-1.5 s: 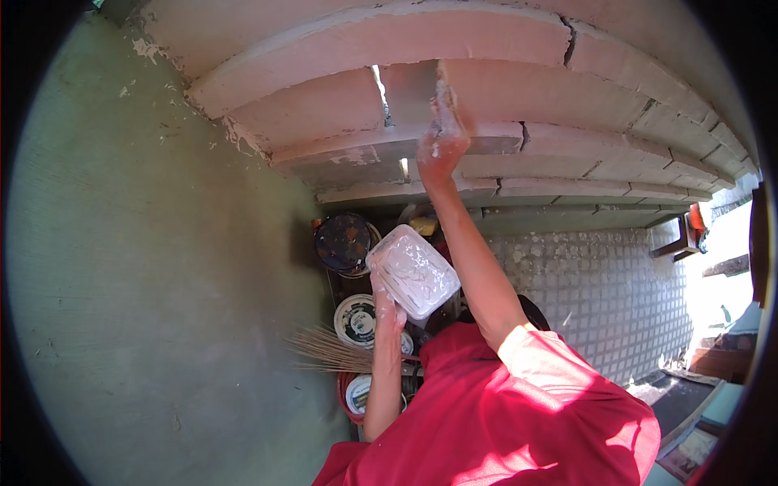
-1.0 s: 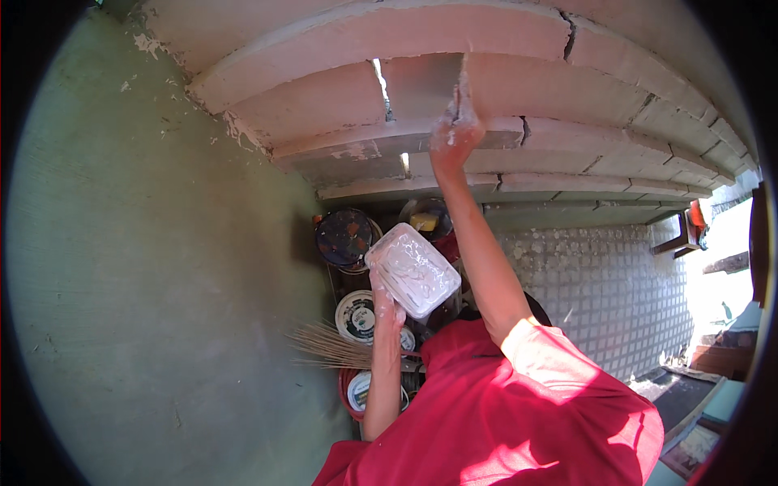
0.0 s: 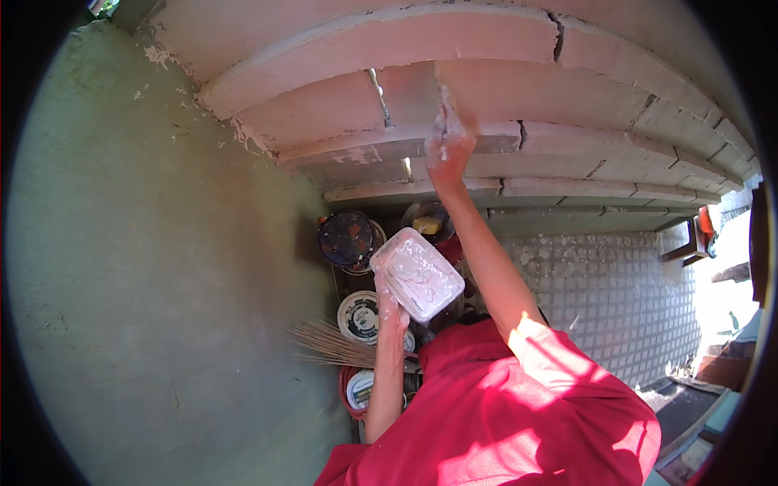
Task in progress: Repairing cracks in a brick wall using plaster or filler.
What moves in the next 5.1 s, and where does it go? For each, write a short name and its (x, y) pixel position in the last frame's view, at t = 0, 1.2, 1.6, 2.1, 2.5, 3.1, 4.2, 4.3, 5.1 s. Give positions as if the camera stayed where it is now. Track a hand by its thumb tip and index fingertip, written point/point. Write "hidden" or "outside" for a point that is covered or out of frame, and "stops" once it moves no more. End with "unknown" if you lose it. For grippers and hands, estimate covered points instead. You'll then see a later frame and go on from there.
rectangular plastic tub of filler: (418, 275) (465, 265) (528, 254) (575, 244) (590, 230) (610, 230) (597, 230) (594, 225) (532, 248)
red plastic putty scraper: (442, 95) (514, 184) (570, 231) (622, 247) (647, 238) (650, 204) (644, 232) (643, 216) (603, 104)
left hand: (378, 264)/(398, 253) (423, 255)/(441, 245) (497, 225)/(510, 223) (554, 205)/(559, 209) (570, 199)/(572, 201) (595, 197)/(592, 203) (581, 201)/(585, 202) (575, 198)/(579, 200) (502, 233)/(507, 227)
right hand: (439, 125)/(439, 92) (528, 195)/(523, 182) (604, 253)/(588, 244) (635, 272)/(628, 266) (661, 252)/(653, 242) (655, 195)/(644, 184) (655, 223)/(637, 207) (655, 209)/(641, 189) (581, 124)/(589, 118)

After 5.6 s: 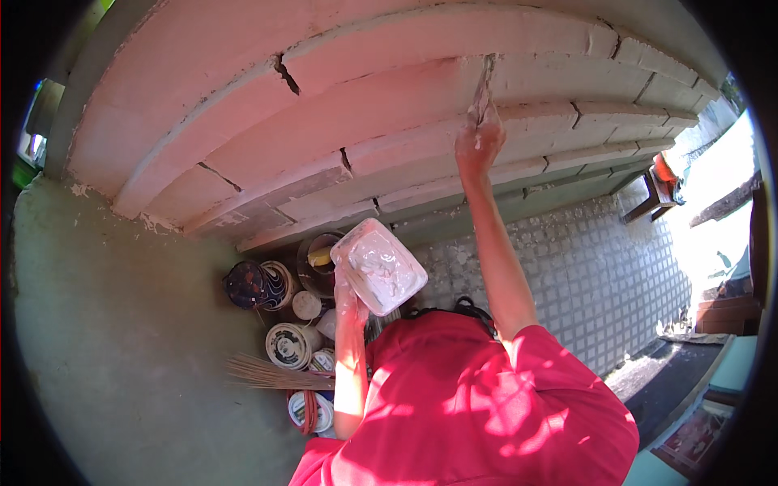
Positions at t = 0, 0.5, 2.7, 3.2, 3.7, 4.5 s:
rectangular plastic tub of filler: (379, 266) (381, 269) hidden hidden (352, 279) (332, 294)
red plastic putty scraper: (485, 85) (411, 96) (470, 86) (418, 97) (372, 108) (375, 106)
right hand: (461, 111)/(468, 91) (411, 124)/(413, 114) (461, 99)/(462, 89) (415, 117)/(416, 91) (382, 133)/(378, 100) (362, 130)/(365, 99)

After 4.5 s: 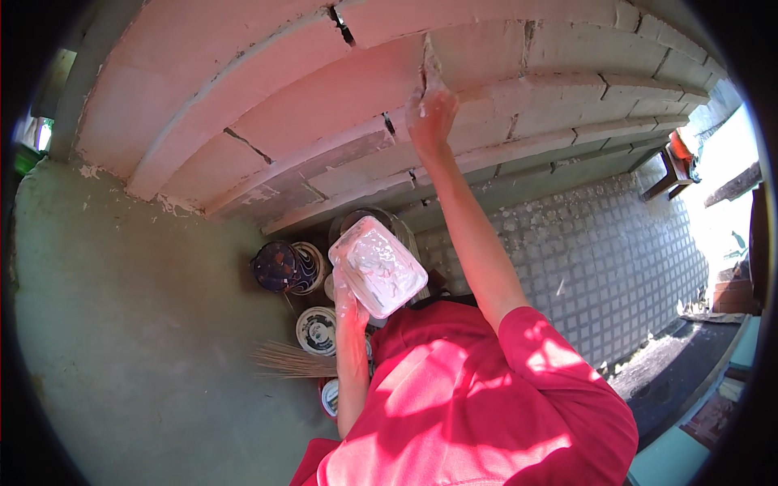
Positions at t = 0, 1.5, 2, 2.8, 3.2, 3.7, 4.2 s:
rectangular plastic tub of filler: (378, 266) (368, 274) (370, 278) (363, 274) (347, 288) (352, 282) hidden
red plastic putty scraper: (428, 64) (341, 85) (434, 60) (371, 75) (399, 74) (392, 84) (362, 91)
left hand: (336, 263)/(357, 250) (327, 267)/(346, 252) (326, 270)/(347, 259) (321, 263)/(343, 251) (307, 284)/(329, 271) (311, 277)/(333, 263) unknown
right hand: (414, 88)/(417, 57) (338, 116)/(338, 110) (431, 81)/(433, 54) (358, 102)/(357, 96) (381, 107)/(387, 82) (391, 107)/(390, 82) (369, 119)/(372, 98)

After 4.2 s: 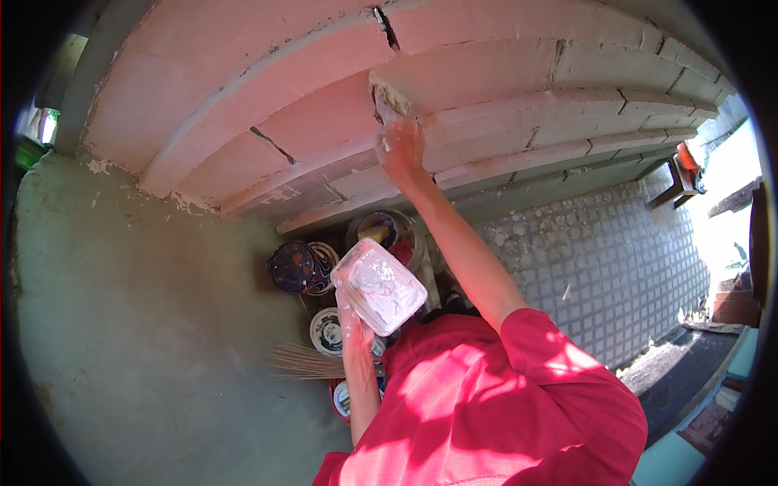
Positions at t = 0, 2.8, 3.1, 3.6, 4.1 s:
red plastic putty scraper: (387, 97) (361, 102) (450, 75) (436, 83) (371, 92)
right hand: (393, 126)/(397, 105) (375, 125)/(379, 119) (427, 105)/(435, 90) (421, 109)/(432, 83) (359, 125)/(366, 115)

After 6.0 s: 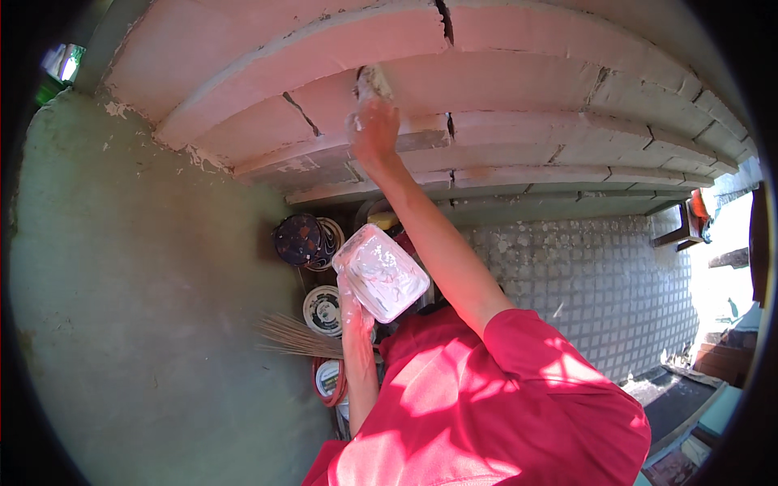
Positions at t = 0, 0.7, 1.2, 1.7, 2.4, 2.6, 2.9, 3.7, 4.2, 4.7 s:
rectangular plastic tub of filler: (382, 272) (418, 248) (458, 241) (468, 232) (481, 220) (480, 216) (488, 211) (501, 204) (501, 195) (475, 211)
red plastic putty scraper: (371, 85) (449, 246) (470, 238) (479, 231) (489, 217) (490, 213) (500, 207) (511, 206) (550, 153) (576, 100)
left hand: (340, 263)/(360, 251) (380, 235)/(398, 226) (416, 221)/(437, 213) (427, 209)/(447, 203) (440, 198)/(455, 192) (441, 194)/(457, 190) (451, 188)/(464, 184) (468, 179)/(480, 180) (465, 175)/(479, 170) (436, 196)/(450, 187)
right hand: (356, 113)/(363, 100) (452, 228)/(452, 215) (472, 226)/(477, 212) (481, 218)/(484, 206) (494, 203)/(494, 186) (493, 204)/(492, 188) (500, 198)/(500, 185) (508, 196)/(502, 187) (567, 153)/(563, 144) (580, 109)/(583, 104)

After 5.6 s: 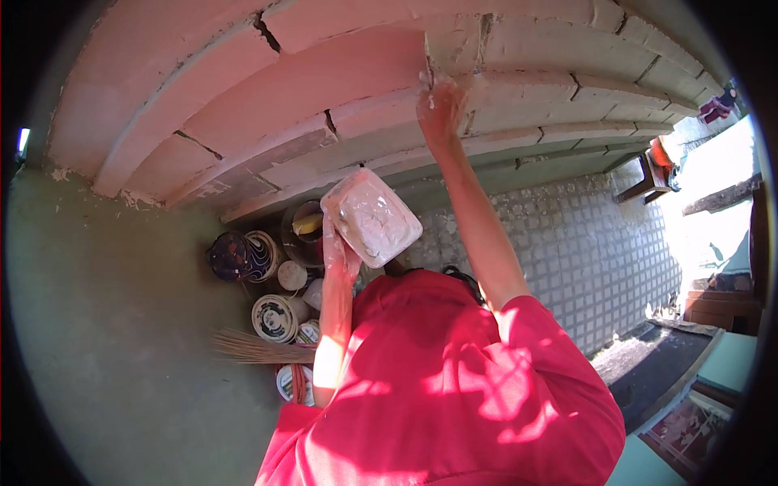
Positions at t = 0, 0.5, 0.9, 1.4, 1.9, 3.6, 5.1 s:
rectangular plastic tub of filler: (372, 217) (350, 229) (346, 237) (333, 243) (330, 245) hidden (329, 239)
red plastic putty scraper: (429, 61) (359, 74) (383, 68) (404, 81) (415, 97) (448, 72) (376, 85)
left hand: (325, 210)/(343, 197) (304, 224)/(323, 209) (299, 234)/(318, 219) (289, 238)/(309, 222) (286, 246)/(304, 231) unknown
right hand: (415, 89)/(425, 83) (349, 105)/(356, 106) (370, 98)/(378, 98) (401, 119)/(394, 87) (420, 115)/(405, 94) (447, 93)/(434, 68) (377, 115)/(370, 82)

